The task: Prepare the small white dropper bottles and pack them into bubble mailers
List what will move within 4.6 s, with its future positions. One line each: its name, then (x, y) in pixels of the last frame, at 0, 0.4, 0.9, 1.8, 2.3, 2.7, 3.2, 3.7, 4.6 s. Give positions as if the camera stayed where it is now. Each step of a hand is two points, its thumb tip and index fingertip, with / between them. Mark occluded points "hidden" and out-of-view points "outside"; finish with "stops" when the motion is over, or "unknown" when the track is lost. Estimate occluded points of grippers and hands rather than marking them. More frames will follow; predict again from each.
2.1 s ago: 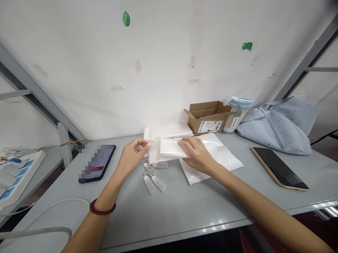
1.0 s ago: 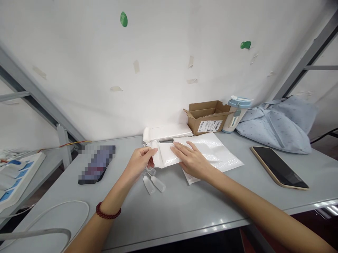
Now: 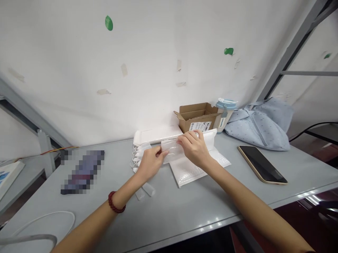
white bubble mailer: (158, 134) (158, 134) (158, 134) (157, 132) (156, 133) (161, 138) (163, 143) (161, 144) (177, 155)
left hand: (169, 151)/(165, 158) (175, 142)/(172, 145) (166, 141)/(165, 143) (153, 134)/(155, 136) (151, 135)/(153, 138) (160, 145)/(163, 150) (138, 146)/(135, 140) (140, 147)/(143, 146) (159, 164)/(161, 166)
right hand: (180, 140)/(177, 141) (181, 146)/(182, 133) (187, 152)/(182, 144) (191, 146)/(181, 145) (182, 148)/(179, 138) (185, 142)/(179, 140) (188, 144)/(181, 144) (179, 149)/(173, 147) (168, 173)/(159, 150)

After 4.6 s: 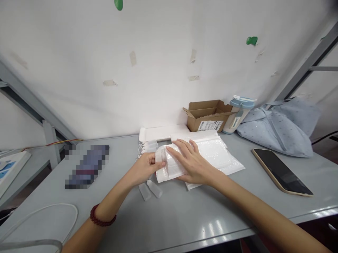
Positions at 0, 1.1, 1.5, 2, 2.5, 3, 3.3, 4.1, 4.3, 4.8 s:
white bubble mailer: (189, 156) (192, 150) (192, 149) (192, 152) (192, 151) (193, 155) (191, 151) (192, 150) (192, 150) (189, 155)
small white dropper bottle: hidden hidden (151, 145) (143, 143) (160, 149) hidden hidden hidden hidden hidden
small white dropper bottle: hidden hidden hidden hidden hidden hidden (149, 151) (149, 149) (147, 146) (157, 152)
left hand: (168, 164)/(169, 166) (149, 155)/(149, 153) (157, 164)/(158, 160) (139, 142)/(138, 141) (158, 153)/(158, 148) (161, 158)/(167, 161) (138, 146)/(142, 147) (140, 151)/(141, 154) (139, 149)/(138, 151) (156, 156)/(158, 158)
right hand: (175, 173)/(168, 149) (183, 153)/(180, 143) (183, 153)/(180, 143) (181, 155)/(178, 146) (181, 155)/(177, 146) (180, 160)/(174, 152) (182, 155)/(177, 145) (182, 154)/(178, 144) (182, 154)/(178, 144) (180, 160)/(173, 152)

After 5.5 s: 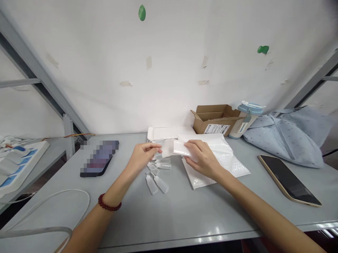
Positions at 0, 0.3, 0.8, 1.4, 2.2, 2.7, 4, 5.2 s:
white bubble mailer: (196, 152) (200, 147) (200, 149) (200, 151) (197, 156) (195, 159) (199, 159) (217, 162)
small white dropper bottle: hidden (157, 145) (158, 145) (161, 145) (167, 151) hidden hidden hidden
left hand: (159, 149)/(163, 148) (147, 145)/(147, 145) (151, 147)/(150, 148) (154, 143)/(153, 145) (171, 154)/(174, 155) (170, 159)/(175, 159) (172, 159)/(181, 155) (198, 165)/(196, 170)
right hand: (188, 156)/(184, 147) (191, 151)/(189, 142) (190, 152)/(188, 143) (189, 153)/(186, 145) (187, 159)/(182, 149) (185, 163)/(179, 152) (196, 153)/(182, 151) (196, 153)/(192, 157)

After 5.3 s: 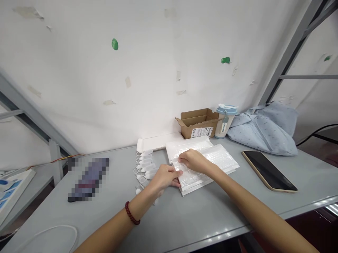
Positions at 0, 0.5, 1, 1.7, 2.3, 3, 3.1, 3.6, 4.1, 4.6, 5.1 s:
white bubble mailer: (160, 142) (160, 142) (160, 142) (160, 142) (160, 142) (160, 139) (160, 139) (160, 138) (169, 146) (178, 155) (183, 158)
left hand: (184, 172)/(183, 177) (186, 174)/(182, 179) (184, 174)/(182, 179) (179, 165)/(176, 180) (157, 147)/(159, 148) (155, 141)/(157, 144) (154, 138)/(156, 142) (154, 137)/(154, 142) (159, 155)/(162, 156) (152, 160)/(155, 157) (153, 161)/(153, 168)
right hand: (183, 159)/(181, 164) (180, 160)/(184, 165) (188, 151)/(196, 156) (192, 148)/(198, 156) (183, 153)/(185, 150) (184, 153)/(187, 152) (184, 154)/(186, 152) (183, 152)/(185, 148) (185, 149)/(175, 142) (175, 168)/(165, 147) (175, 168)/(168, 153)

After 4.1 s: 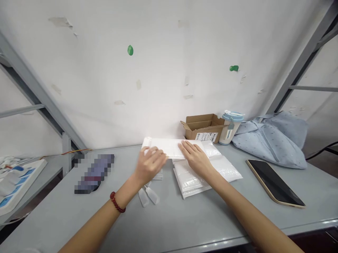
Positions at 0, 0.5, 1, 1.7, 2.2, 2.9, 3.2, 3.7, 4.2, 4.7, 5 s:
white bubble mailer: (173, 148) (179, 158) (183, 161) (191, 158) (189, 159) (187, 158) (188, 159) (188, 159) (187, 160) (183, 162) (181, 166)
small white dropper bottle: hidden hidden hidden (149, 155) (156, 158) hidden hidden hidden hidden hidden hidden
small white dropper bottle: hidden hidden hidden (155, 176) (155, 176) (155, 176) (155, 176) (156, 176) (150, 167) (156, 162) hidden
left hand: (163, 156)/(166, 157) (157, 160)/(159, 157) (157, 161)/(156, 168) (140, 152)/(142, 153) (150, 156)/(151, 158) (143, 167)/(145, 168) (143, 175)/(143, 179) (145, 179)/(146, 182) (145, 161)/(144, 162) (149, 160)/(149, 158) (155, 164)/(159, 166)
right hand: (188, 152)/(179, 145) (177, 170)/(169, 148) (178, 170)/(171, 154) (183, 160)/(177, 150) (180, 162)/(176, 151) (180, 160)/(177, 149) (180, 161)/(176, 150) (180, 162)/(175, 151) (180, 163)/(175, 152) (177, 166)/(172, 155) (175, 171)/(167, 161)

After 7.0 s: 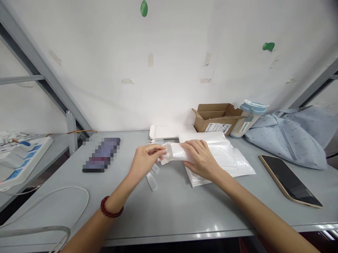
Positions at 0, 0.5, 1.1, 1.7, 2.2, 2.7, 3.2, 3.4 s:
white bubble mailer: (198, 154) (198, 154) (198, 155) (195, 156) (193, 158) (189, 153) stops
left hand: (166, 151)/(167, 150) (167, 154)/(169, 148) (173, 156)/(169, 155) (172, 159)/(169, 163) (174, 163)/(169, 162) (172, 155)/(173, 150) (171, 149)/(171, 162) (175, 160)/(179, 154)
right hand: (185, 158)/(181, 147) (186, 156)/(181, 146) (188, 159)/(179, 151) (186, 162)/(178, 153) (182, 167)/(175, 154) (190, 156)/(176, 145) (195, 156)/(180, 148) (195, 154)/(180, 148)

